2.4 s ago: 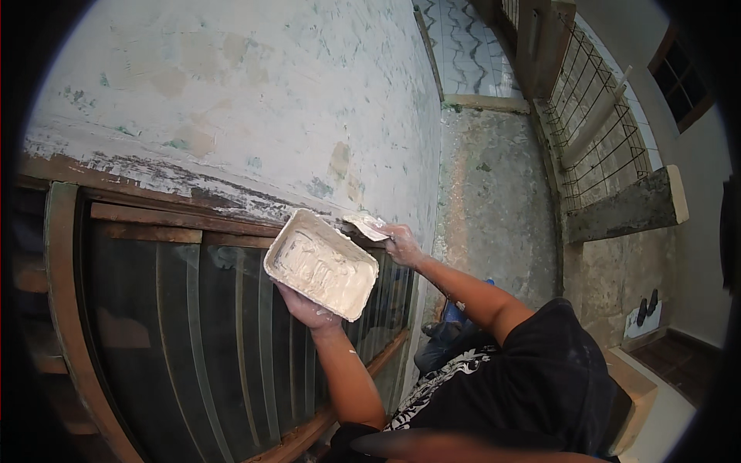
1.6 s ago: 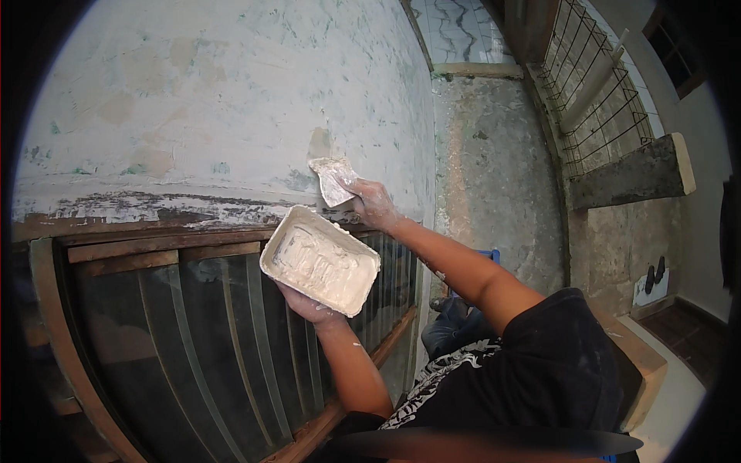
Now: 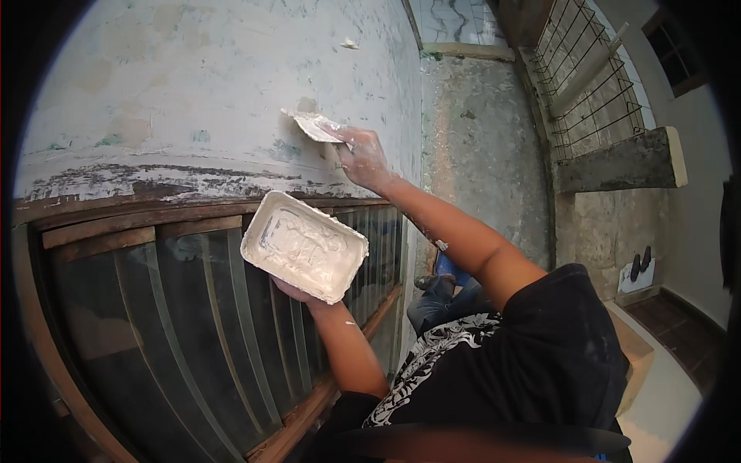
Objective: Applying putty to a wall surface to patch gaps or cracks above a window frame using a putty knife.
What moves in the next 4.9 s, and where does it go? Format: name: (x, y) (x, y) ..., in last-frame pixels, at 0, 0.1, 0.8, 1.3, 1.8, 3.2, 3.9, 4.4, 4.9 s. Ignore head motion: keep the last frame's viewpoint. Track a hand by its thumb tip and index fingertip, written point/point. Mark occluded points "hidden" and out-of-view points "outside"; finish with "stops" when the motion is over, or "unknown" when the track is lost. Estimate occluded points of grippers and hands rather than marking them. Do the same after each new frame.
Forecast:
white plastic putty tub: (304, 247) (304, 248) (232, 229) (99, 340) (90, 425) hidden hidden hidden hidden
flat putty scraper: (315, 125) (343, 172) (340, 84) hidden hidden hidden hidden hidden hidden
left hand: (262, 251)/(281, 212) (262, 253)/(284, 213) (177, 275)/(199, 181) (77, 386)/(38, 268) unknown
right hand: (336, 149)/(331, 138) (362, 187)/(352, 177) (383, 100)/(372, 53) unknown

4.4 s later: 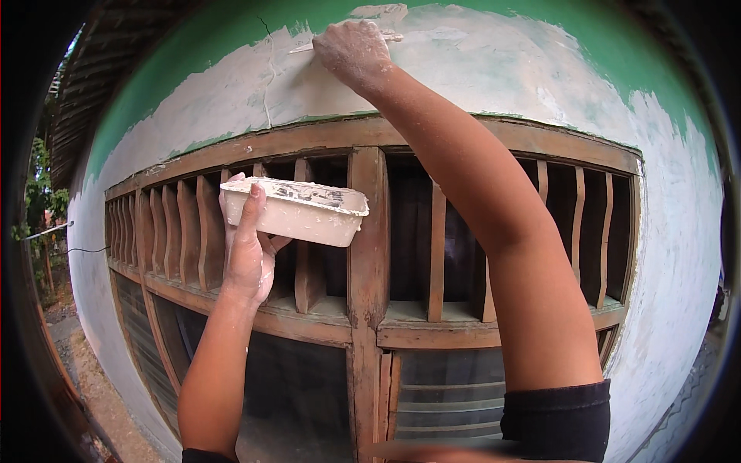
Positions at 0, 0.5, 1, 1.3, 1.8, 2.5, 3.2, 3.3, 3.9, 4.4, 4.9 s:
white plastic putty tub: (296, 211) (288, 216) (275, 193) (262, 189) (257, 199) (218, 206) (230, 216) (236, 214) (268, 235) (337, 203) (355, 196)
flat putty scraper: (345, 43) (348, 20) (333, 18) (288, 50) (310, 35) (276, 52) (277, 39) (360, 5) (271, 99) (503, 25) (484, 30)
left hand: (252, 186)/(251, 175) (244, 197)/(245, 187) (229, 178)/(237, 168) (220, 172)/(228, 166) (212, 180)/(215, 174) (176, 190)/(181, 182) (189, 197)/(187, 190) (191, 196)/(190, 188) (223, 214)/(227, 204) (292, 175)/(285, 165) (315, 169)/(312, 159)
right hand: (337, 47)/(338, 52) (339, 23)/(339, 26) (333, 23)/(327, 22) (302, 50)/(299, 52) (285, 41)/(286, 45) (281, 55)/(282, 58) (280, 41)/(280, 42) (354, 9)/(354, 11) (266, 94)/(269, 97) (488, 24)/(487, 27) (486, 36)/(480, 36)

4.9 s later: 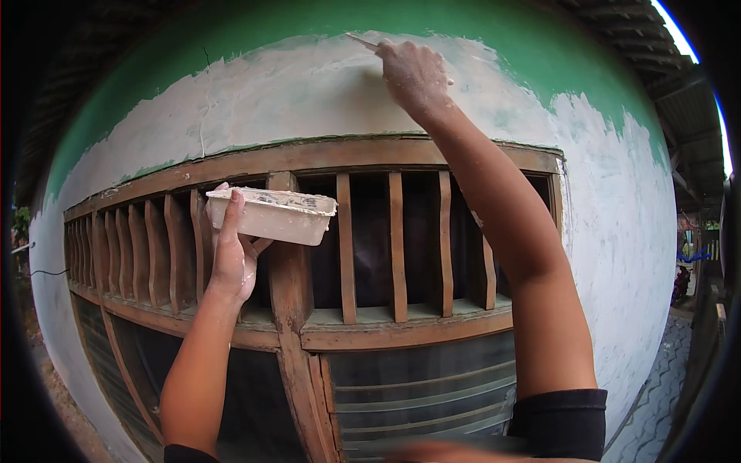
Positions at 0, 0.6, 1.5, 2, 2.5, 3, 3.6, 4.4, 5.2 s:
white plastic putty tub: (272, 215) (239, 221) (331, 218) (403, 193) (465, 163) (482, 161) (483, 154) (487, 151) (549, 296)
flat putty scraper: (394, 56) (300, 52) (442, 75) (532, 78) (513, 119) (535, 96) (545, 93) (536, 83) (628, 255)
left hand: (236, 194)/(239, 184) (202, 199)/(208, 192) (288, 195)/(282, 180) (372, 169)/(353, 152) (448, 137)/(416, 122) (472, 138)/(431, 118) (466, 131)/(434, 115) (473, 128)/(433, 117) (536, 291)/(521, 253)
right hand: (395, 61)/(391, 62) (288, 54)/(288, 56) (443, 78)/(439, 70) (529, 81)/(527, 75) (524, 125)/(518, 115) (537, 101)/(534, 100) (544, 97)/(544, 101) (535, 91)/(534, 92) (640, 259)/(633, 247)

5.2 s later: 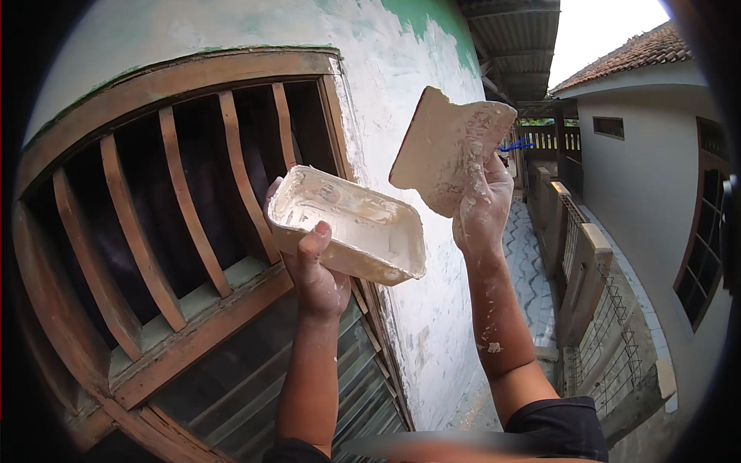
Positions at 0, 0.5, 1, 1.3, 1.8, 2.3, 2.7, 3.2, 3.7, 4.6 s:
white plastic putty tub: (346, 225) (388, 277) (395, 294) (400, 301) (373, 303) (376, 319) (382, 326) (390, 321) (395, 319) (435, 326)
flat putty scraper: (449, 148) (501, 255) (465, 303) (460, 307) (481, 319) (446, 334) (421, 317) (428, 340) (446, 319) (475, 288)
left hand: (324, 227)/(291, 181) (362, 279)/(367, 241) (373, 289)/(382, 260) (371, 291)/(386, 264) (353, 321)/(350, 279) (366, 337)/(357, 275) (366, 331)/(369, 272) (375, 323)/(378, 270) (370, 301)/(391, 288) (415, 318)/(414, 286)
right hand: (469, 150)/(454, 139) (512, 276)/(507, 260) (467, 313)/(466, 306) (464, 318)/(463, 313) (496, 315)/(490, 308) (459, 342)/(462, 320) (446, 319)/(436, 302) (444, 341)/(445, 324) (445, 307)/(450, 310) (484, 286)/(487, 267)

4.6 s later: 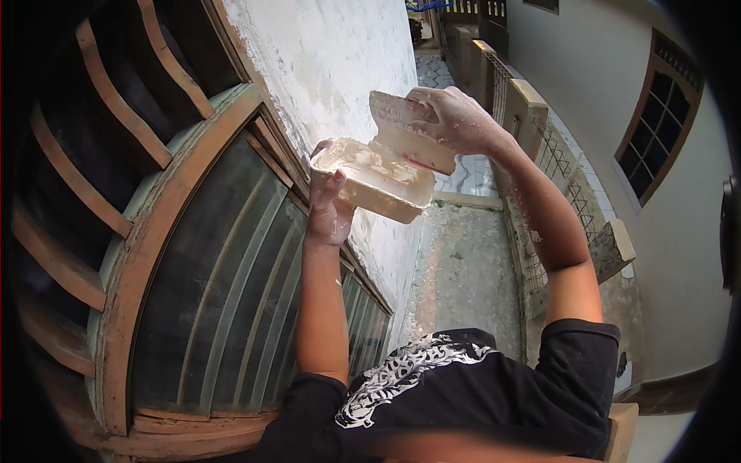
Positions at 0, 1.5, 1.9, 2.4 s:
flat putty scraper: (409, 132) outside hidden hidden
right hand: (419, 128)/(418, 107) outside unknown

